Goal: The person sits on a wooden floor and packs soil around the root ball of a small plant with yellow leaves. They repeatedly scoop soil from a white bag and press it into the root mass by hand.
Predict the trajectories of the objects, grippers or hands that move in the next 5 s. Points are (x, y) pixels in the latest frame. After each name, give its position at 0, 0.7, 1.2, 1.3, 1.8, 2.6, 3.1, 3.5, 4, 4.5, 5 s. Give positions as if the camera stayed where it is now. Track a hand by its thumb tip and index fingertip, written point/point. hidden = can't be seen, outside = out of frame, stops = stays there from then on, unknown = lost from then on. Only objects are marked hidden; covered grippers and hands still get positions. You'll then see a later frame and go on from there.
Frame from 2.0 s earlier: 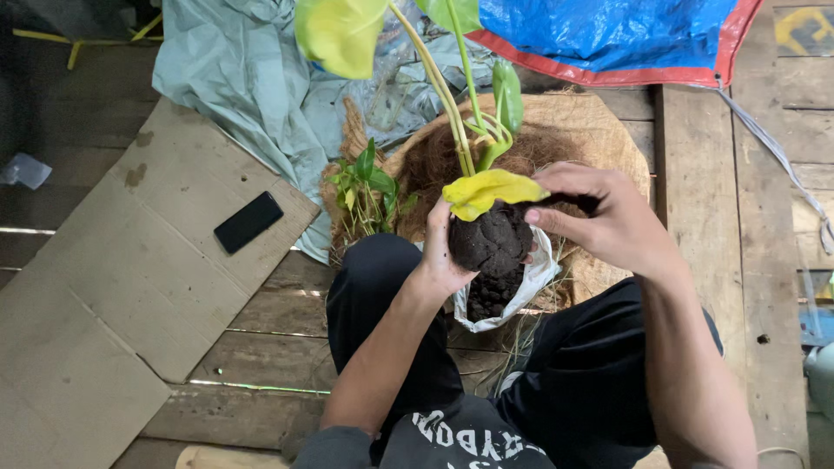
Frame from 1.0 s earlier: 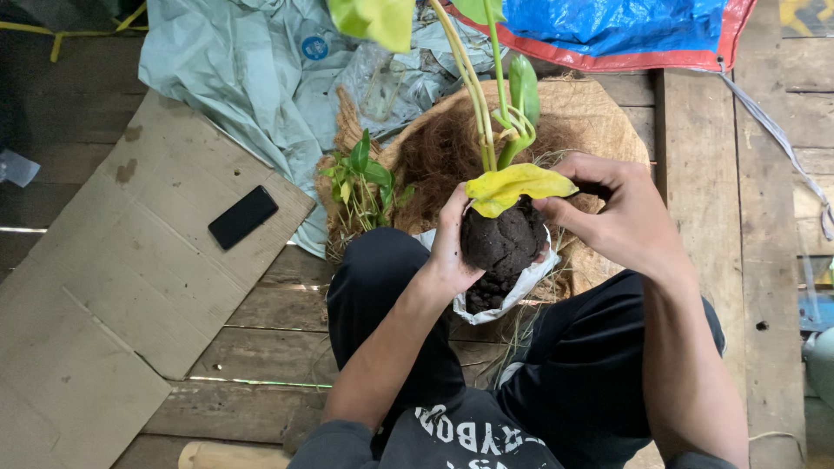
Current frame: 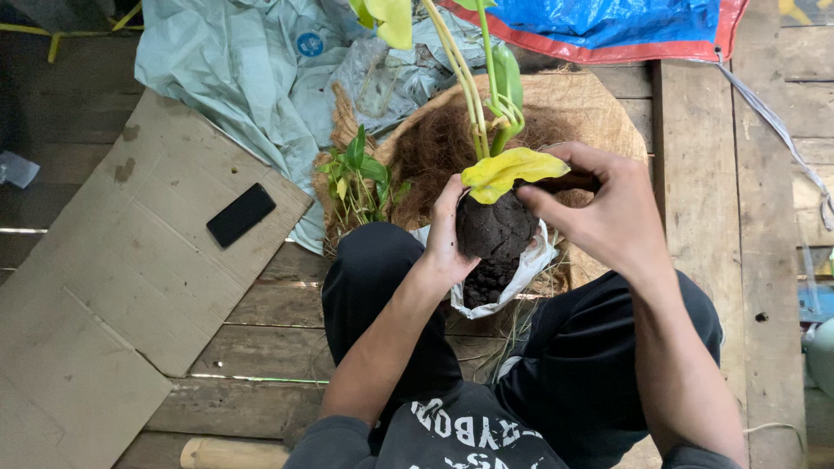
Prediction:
yellow-leaved plant with soil root ball: (495, 220) (496, 214) (498, 214) (496, 212) (492, 211) (492, 214) (488, 206) (482, 207) (483, 205) (481, 205) (473, 203)
left hand: (457, 174)/(499, 178) (449, 167)/(502, 170) (455, 167)/(520, 170) (454, 167)/(518, 172) (446, 167)/(512, 171) (446, 166)/(517, 162) (448, 168)/(501, 158) (444, 170)/(495, 157) (440, 169)/(491, 157) (439, 168)/(489, 157) (425, 172)/(472, 162)
right hand: (529, 194)/(531, 163) (538, 170)/(549, 159) (550, 166)/(555, 157) (569, 152)/(573, 142) (596, 142)/(602, 116) (549, 177)/(551, 154) (543, 196)/(539, 170) (526, 222)/(515, 192) (523, 223)/(523, 175) (522, 216)/(526, 177) (507, 218)/(504, 189)

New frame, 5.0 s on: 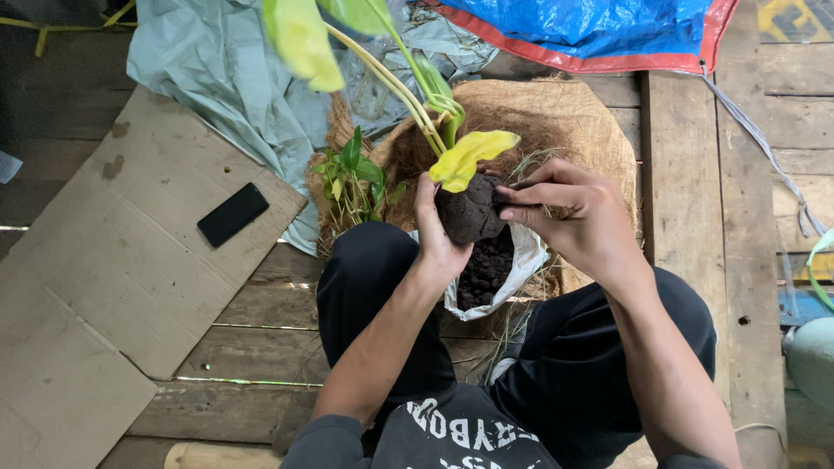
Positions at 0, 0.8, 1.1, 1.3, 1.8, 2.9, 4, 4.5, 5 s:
left hand: (423, 173)/(469, 165) (408, 168)/(451, 156) (409, 173)/(453, 159) (410, 178)/(460, 164) (412, 180)/(459, 165) (413, 179)/(460, 164) (408, 180)/(454, 161) (405, 179)/(449, 160) (415, 174)/(463, 164)
right hand: (506, 218)/(503, 189) (489, 221)/(494, 194) (504, 211)/(499, 180) (488, 229)/(489, 191) (495, 223)/(495, 182) (518, 212)/(513, 186) (496, 219)/(493, 195) (493, 225)/(491, 189) (501, 213)/(506, 183)

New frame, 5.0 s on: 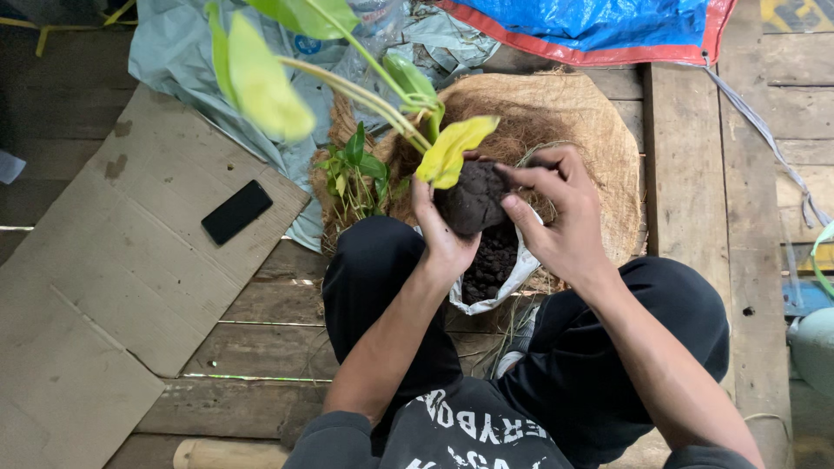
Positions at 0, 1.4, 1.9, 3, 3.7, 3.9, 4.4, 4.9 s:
yellow-leaved plant with soil root ball: (472, 194) (515, 203) (514, 201) (512, 193) (489, 200) (484, 197) (478, 195) (479, 207)
left hand: (418, 166)/(467, 155) (499, 193)/(512, 139) (500, 202)/(500, 123) (482, 171)/(472, 113) (455, 162)/(486, 158) (448, 159)/(484, 155) (441, 157)/(485, 156) (442, 166)/(490, 170)
right hand: (505, 202)/(510, 172) (529, 193)/(494, 169) (522, 180)/(496, 164) (522, 175)/(506, 155) (498, 189)/(507, 129) (523, 207)/(519, 138) (496, 237)/(509, 146) (503, 235)/(518, 142)

